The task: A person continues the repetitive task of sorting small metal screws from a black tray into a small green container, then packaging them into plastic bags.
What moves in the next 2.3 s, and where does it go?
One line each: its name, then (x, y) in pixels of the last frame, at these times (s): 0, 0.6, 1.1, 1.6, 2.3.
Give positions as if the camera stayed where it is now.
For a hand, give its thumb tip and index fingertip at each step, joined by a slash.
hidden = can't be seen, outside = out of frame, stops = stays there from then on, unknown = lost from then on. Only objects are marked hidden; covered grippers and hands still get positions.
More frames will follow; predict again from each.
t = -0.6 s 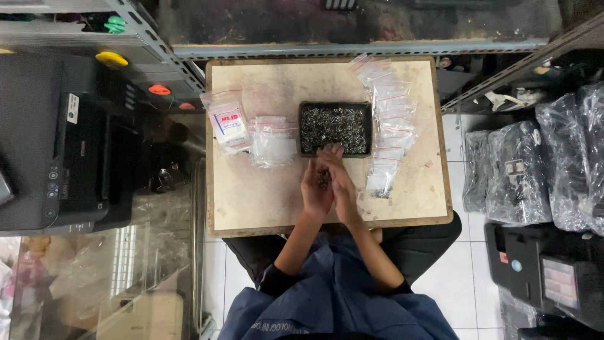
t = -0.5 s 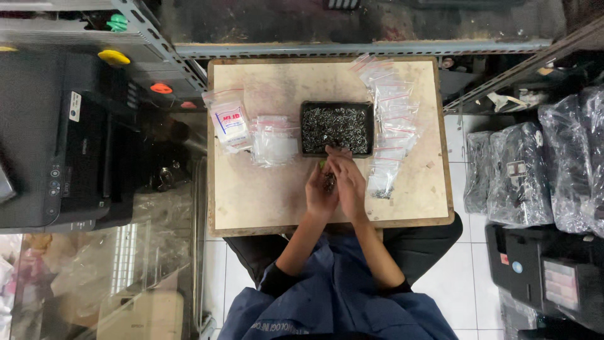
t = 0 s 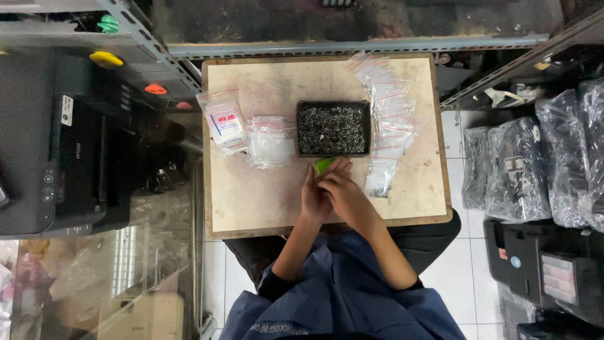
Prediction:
handful of small dark metal screws: (322, 185) (316, 186) (299, 179) stops
left hand: (314, 164)/(341, 156) (313, 166)/(329, 161) (287, 163)/(303, 155) (275, 166)/(308, 152) (275, 170)/(306, 155)
right hand: (325, 192)/(316, 186) (335, 167)/(336, 161) (343, 161)/(341, 156) (314, 185)/(317, 175) (320, 182)/(320, 180)

